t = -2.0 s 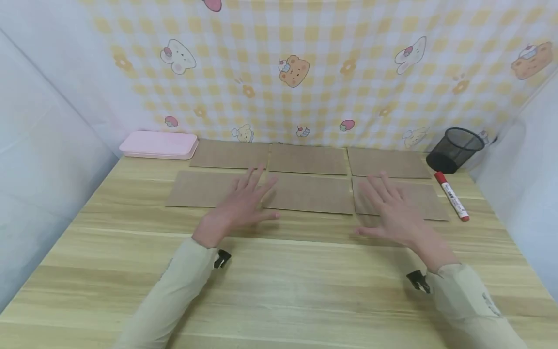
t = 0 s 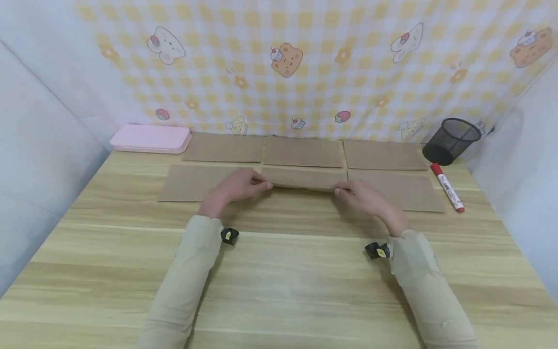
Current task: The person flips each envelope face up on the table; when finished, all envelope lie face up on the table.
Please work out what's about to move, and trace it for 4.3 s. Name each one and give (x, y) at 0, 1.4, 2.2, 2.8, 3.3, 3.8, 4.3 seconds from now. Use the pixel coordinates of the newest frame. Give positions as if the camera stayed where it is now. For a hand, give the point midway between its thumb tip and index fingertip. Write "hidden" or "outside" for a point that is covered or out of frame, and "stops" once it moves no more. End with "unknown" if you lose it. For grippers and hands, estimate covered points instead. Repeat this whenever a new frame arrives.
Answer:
left hand: (267, 187) (262, 165) (260, 159) (256, 164) (258, 165) (256, 167) (258, 173)
right hand: (332, 190) (348, 166) (340, 166) (344, 163) (341, 164) (339, 164) (334, 172)

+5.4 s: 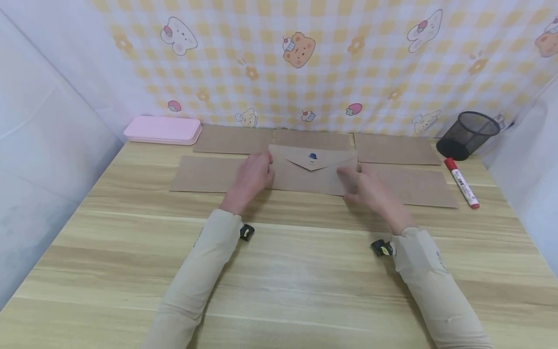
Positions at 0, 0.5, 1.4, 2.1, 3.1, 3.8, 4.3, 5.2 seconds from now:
left hand: (266, 166) (273, 170) (276, 176) (275, 178) unknown
right hand: (340, 183) (340, 187) (340, 192) (341, 191) (447, 194) (428, 197) (433, 202) (440, 201)

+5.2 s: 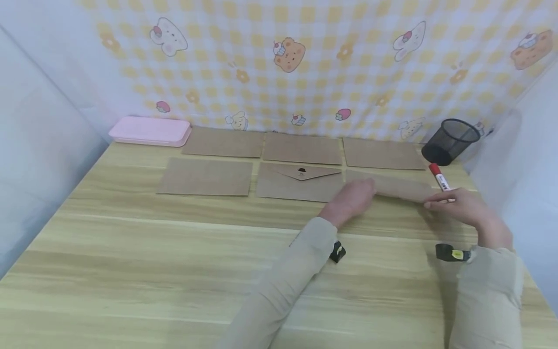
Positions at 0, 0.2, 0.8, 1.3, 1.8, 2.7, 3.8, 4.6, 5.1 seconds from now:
brown paper envelope: (395, 187) (397, 189) (399, 188) (398, 184) (399, 185) (405, 178) (409, 175) (405, 183) (405, 186)
left hand: (371, 194) (371, 187) (366, 187) (363, 183) (363, 185) (361, 183) (364, 170) (362, 170) (364, 181)
right hand: (424, 204) (431, 199) (447, 187) (440, 178) (437, 180) (447, 169) (457, 162) (453, 164) (452, 169)

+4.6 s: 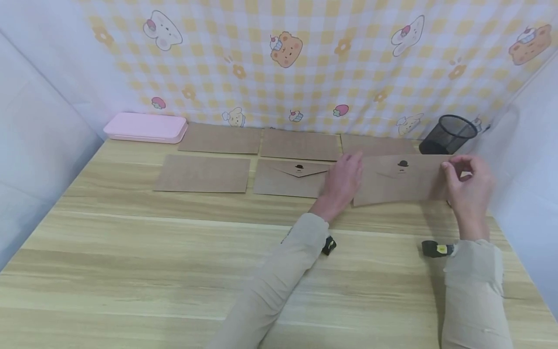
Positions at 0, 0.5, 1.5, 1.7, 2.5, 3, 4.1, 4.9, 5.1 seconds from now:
brown paper envelope: (403, 179) (403, 183) (394, 183) (394, 184) (389, 188) (388, 192) (388, 187) stops
left hand: (360, 167) (362, 178) (351, 185) (353, 186) (355, 195) (351, 198) (355, 197) stops
right hand: (451, 160) (450, 166) (437, 173) (432, 176) (418, 184) (418, 188) (414, 186) stops

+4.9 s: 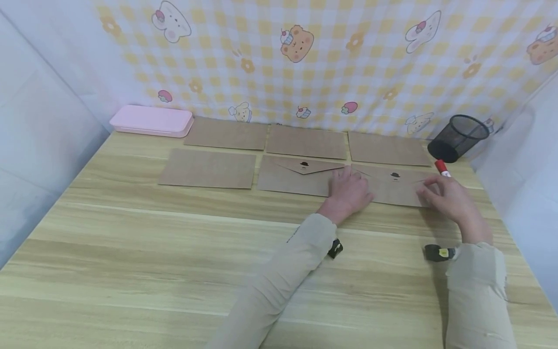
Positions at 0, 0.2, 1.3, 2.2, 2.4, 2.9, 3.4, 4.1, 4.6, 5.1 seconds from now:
left hand: (366, 196) (366, 195) (361, 170) (344, 165) (347, 162) (354, 152) (358, 153) (360, 154) (359, 154) (366, 147)
right hand: (423, 185) (423, 185) (426, 178) (421, 159) (425, 155) (429, 150) unknown

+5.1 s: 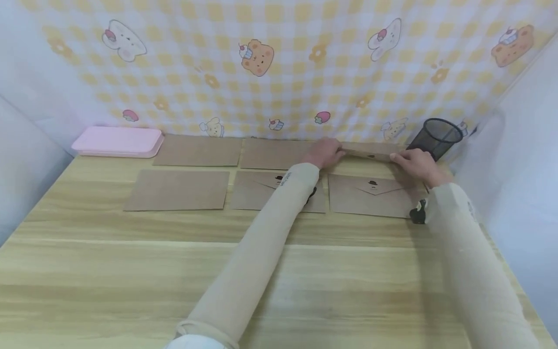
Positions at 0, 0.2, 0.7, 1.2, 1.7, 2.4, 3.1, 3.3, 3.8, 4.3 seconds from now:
brown paper envelope: (368, 152) (366, 154) (368, 152) (368, 147) (368, 145) (370, 140) (371, 145) (371, 146) (365, 144) (364, 142)
left hand: (340, 155) (337, 146) (335, 136) (335, 138) (333, 136) (335, 124) (336, 128) (338, 133) (328, 128) (324, 132)
right hand: (393, 156) (392, 153) (395, 154) (402, 148) (403, 147) (407, 138) (408, 137) (409, 138) (414, 131) (400, 144)

